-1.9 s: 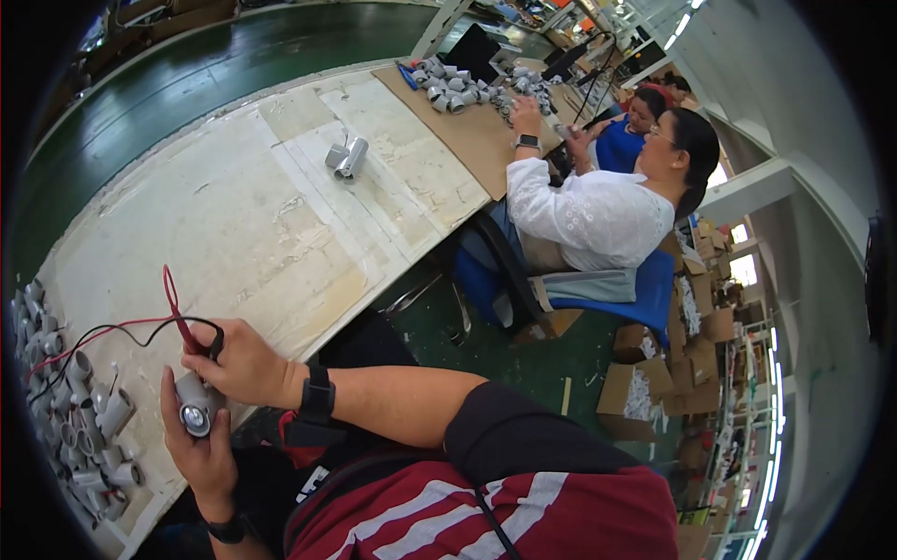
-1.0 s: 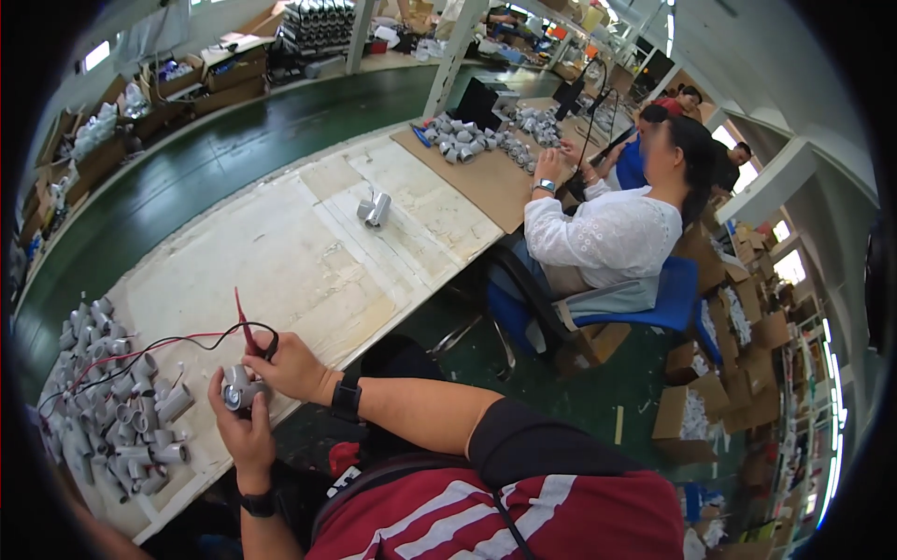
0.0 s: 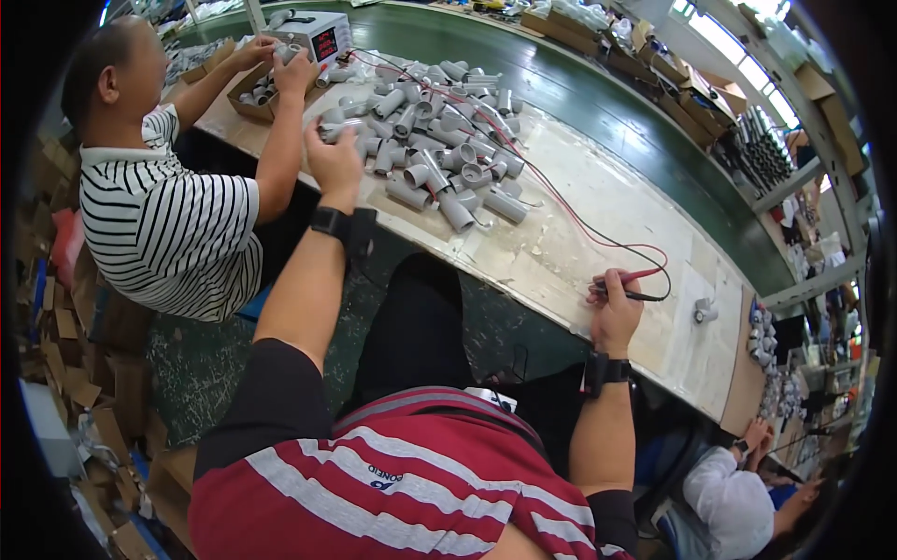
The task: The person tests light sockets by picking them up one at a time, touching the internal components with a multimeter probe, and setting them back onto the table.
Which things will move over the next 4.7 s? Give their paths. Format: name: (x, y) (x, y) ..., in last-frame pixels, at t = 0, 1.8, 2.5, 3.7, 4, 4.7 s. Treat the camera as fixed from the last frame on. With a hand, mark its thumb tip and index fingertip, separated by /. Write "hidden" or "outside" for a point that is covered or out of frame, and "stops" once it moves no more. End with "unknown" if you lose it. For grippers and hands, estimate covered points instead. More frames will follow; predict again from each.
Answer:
red and black test probes: (619, 286) (670, 210) (619, 272) (602, 262) stops
gray light socket: (704, 311) hidden (553, 266) hidden hidden (558, 271)
left hand: (352, 125)/(325, 113) (632, 309)/(651, 284) (550, 279)/(562, 238) unknown
right hand: (612, 271)/(609, 270) (680, 238)/(674, 236) (606, 259)/(601, 260) (582, 253)/(583, 259) (581, 254)/(582, 261) unknown

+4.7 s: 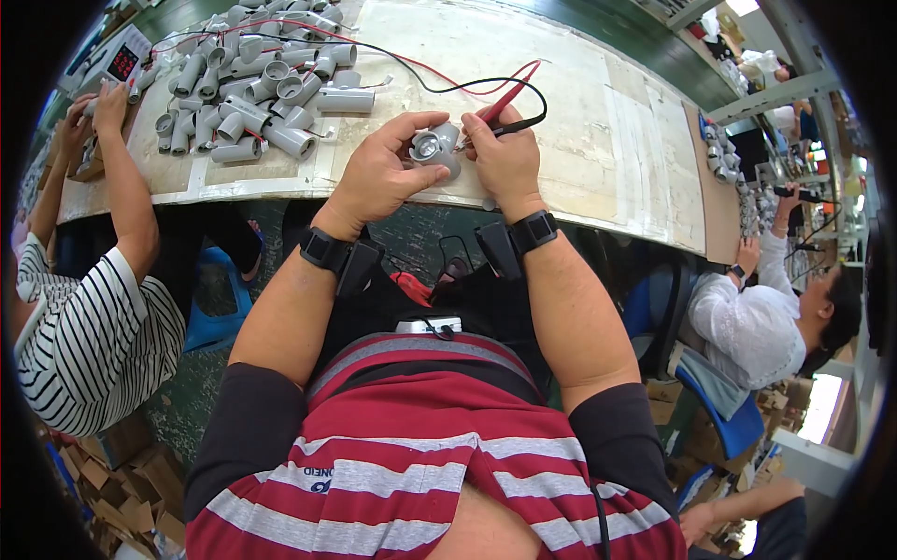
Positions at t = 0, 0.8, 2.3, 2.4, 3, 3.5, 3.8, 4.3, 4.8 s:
red and black test probes: (495, 117) (498, 116) (518, 127) (516, 129) (484, 121) (499, 117) (522, 127) (539, 129) (459, 80)
gray light socket: (435, 148) (432, 144) (182, 133) (182, 123) hidden hidden hidden hidden hidden
left hand: (446, 173)/(446, 118) (444, 172)/(443, 117) (195, 129)/(167, 135) (195, 124)/(167, 127) (190, 106)/(181, 72) unknown

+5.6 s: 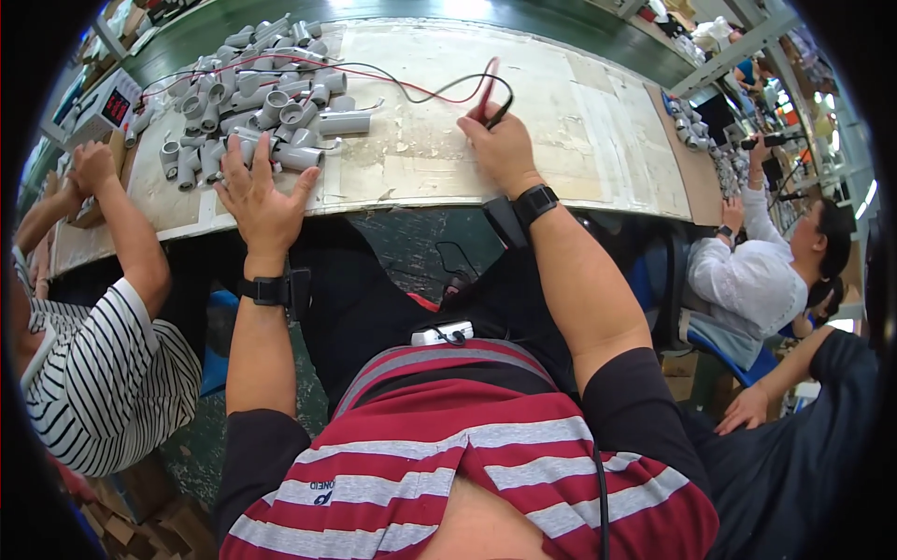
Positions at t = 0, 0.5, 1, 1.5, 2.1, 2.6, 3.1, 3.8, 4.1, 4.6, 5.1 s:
red and black test probes: (486, 115) (437, 77) (515, 121) (504, 91) (477, 122) (520, 121) (516, 130) (512, 129) (535, 119) (539, 123) (548, 125)
gray light socket: (343, 123) (343, 123) (363, 124) (426, 132) (408, 114) (420, 121) (390, 128) (390, 128) (390, 128) (397, 130) (362, 97)
right hand: (462, 122)/(469, 127) (417, 81)/(417, 91) (503, 103)/(497, 115) (496, 76)/(485, 84) (477, 104)/(464, 114) (509, 103)/(501, 118) (512, 115)/(498, 133) (495, 118)/(483, 135) (521, 111)/(512, 126) (519, 114)/(521, 132) (531, 129)/(539, 130)

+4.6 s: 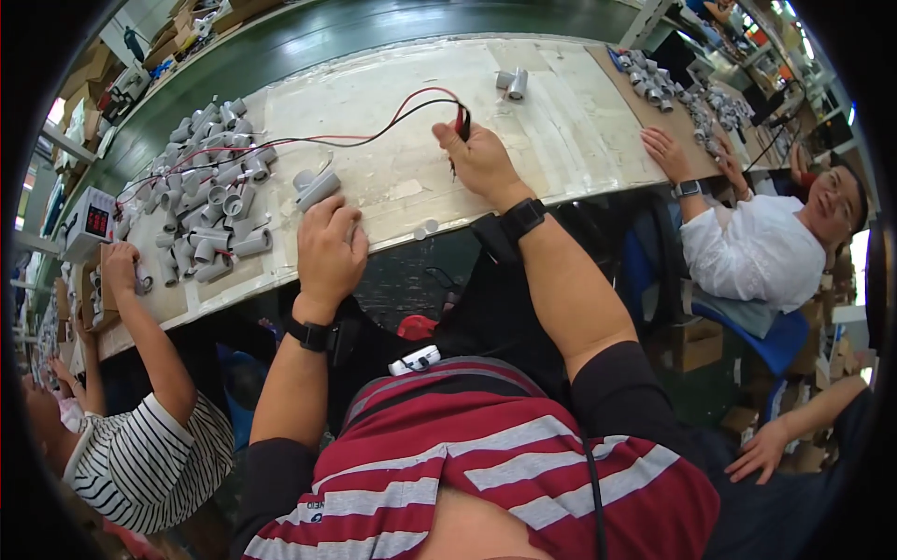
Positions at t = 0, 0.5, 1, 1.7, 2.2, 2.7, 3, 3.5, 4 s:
red and black test probes: (461, 129) (467, 129) (485, 135) (434, 132) (255, 137) (443, 125) (449, 130) (431, 139) (421, 151)
gray light socket: (317, 189) (285, 162) stops
gray light socket: (513, 83) (513, 83) (513, 83) hidden hidden (357, 190) (361, 194) stops
left hand: (357, 226)/(354, 212) (346, 193)/(335, 167) (475, 89)/(495, 65) (430, 145)/(442, 118) (420, 176)/(425, 148) (373, 208)/(369, 181) (374, 200)/(356, 176) (377, 199)/(355, 174) (381, 203)/(357, 176)
right hand: (434, 128)/(447, 143) (449, 140)/(460, 138) (472, 139)/(474, 133) (447, 145)/(447, 144) (314, 144)/(314, 141) (423, 135)/(431, 141) (427, 139)/(433, 142) (407, 145)/(406, 150) (396, 157)/(395, 158)

